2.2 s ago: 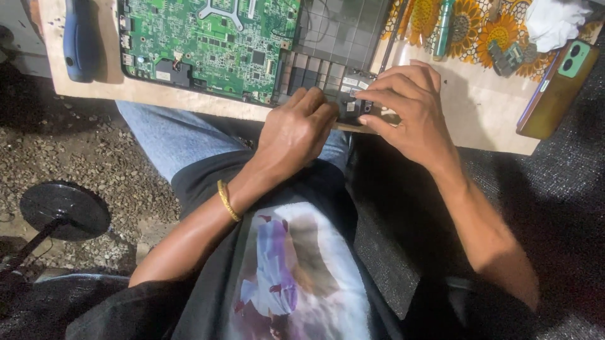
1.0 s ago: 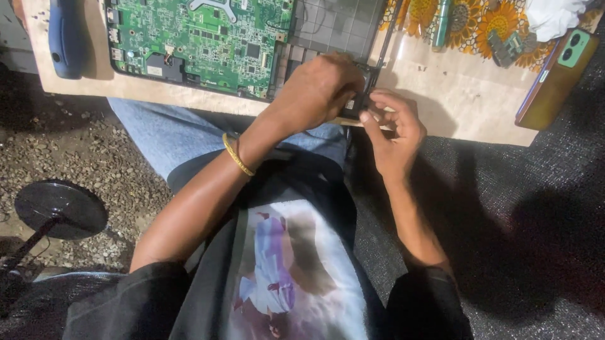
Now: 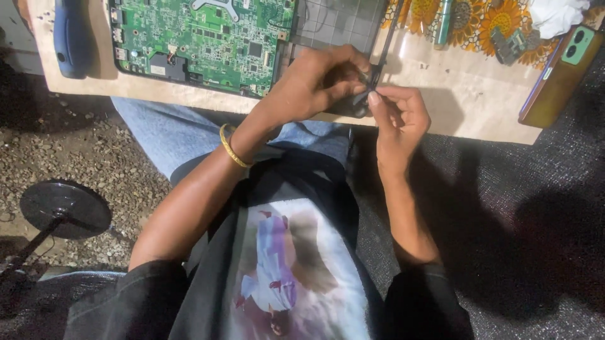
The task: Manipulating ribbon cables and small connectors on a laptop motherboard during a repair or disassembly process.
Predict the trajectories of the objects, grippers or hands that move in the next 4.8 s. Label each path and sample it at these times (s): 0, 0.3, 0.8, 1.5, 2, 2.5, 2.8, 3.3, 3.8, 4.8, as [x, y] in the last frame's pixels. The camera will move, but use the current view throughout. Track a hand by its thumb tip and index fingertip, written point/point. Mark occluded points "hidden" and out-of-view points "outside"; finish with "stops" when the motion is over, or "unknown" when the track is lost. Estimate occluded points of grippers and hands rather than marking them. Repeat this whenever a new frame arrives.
left hand: [365, 87]/[366, 74] [350, 109]/[365, 82] [355, 113]/[349, 96] [345, 89]/[333, 95] [350, 98]/[355, 89] [341, 95]/[337, 104] [347, 101]/[346, 95] [348, 108]/[342, 96] [348, 110]/[344, 103] [306, 111]/[310, 100]
right hand: [372, 95]/[379, 93] [375, 100]/[380, 100] [375, 106]/[380, 108] [367, 99]/[371, 98] [366, 98]/[365, 86] [362, 95]/[368, 86] [366, 94]/[364, 87] [354, 121]/[362, 94] [352, 118]/[359, 89] [351, 98]/[354, 90]

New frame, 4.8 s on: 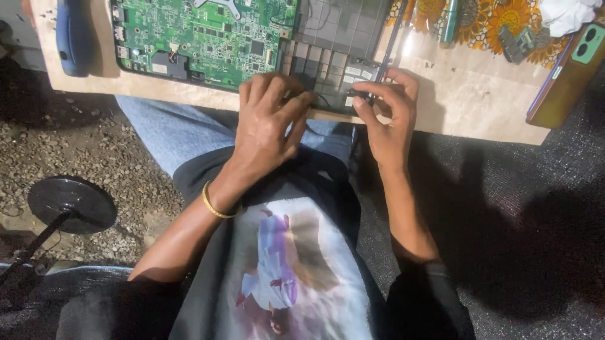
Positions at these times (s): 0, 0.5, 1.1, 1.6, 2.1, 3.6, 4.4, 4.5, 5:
small black speaker module: [356, 99] [355, 100] [354, 97] [356, 100] [324, 95] stops
thin black speaker wire: [322, 99] [311, 96] [319, 108] [316, 106] [317, 104] [312, 106] [312, 106] [310, 105] [304, 101]
left hand: [308, 110]/[312, 98] [275, 94]/[283, 83] [308, 106]/[309, 102] [306, 105]/[306, 104] [306, 113]/[309, 103] [284, 88]/[284, 103] [280, 98]/[289, 107] [285, 95]/[287, 106] [301, 98]/[293, 100]
right hand: [354, 96]/[357, 89] [344, 100]/[355, 91] [344, 100]/[355, 94] [344, 100]/[355, 92] [321, 99]/[324, 103] [321, 95]/[323, 102] [316, 98]/[320, 107] [313, 98]/[314, 103] [300, 93]/[308, 103]

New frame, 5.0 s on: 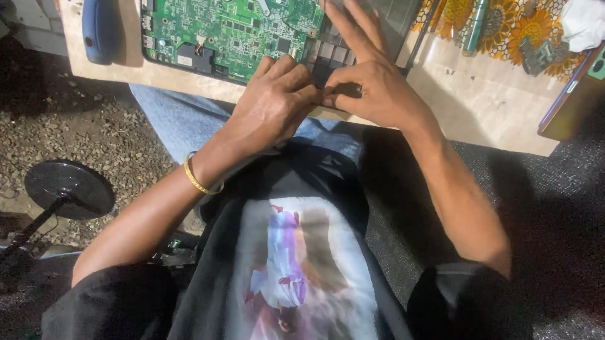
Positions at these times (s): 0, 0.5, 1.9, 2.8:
left hand: [324, 96]/[315, 97] [319, 88]/[315, 98] [314, 92]/[310, 102] [298, 252]/[289, 257]
right hand: [321, 91]/[329, 102] [328, 92]/[338, 95] [332, 98]/[344, 105] [448, 86]/[439, 93]

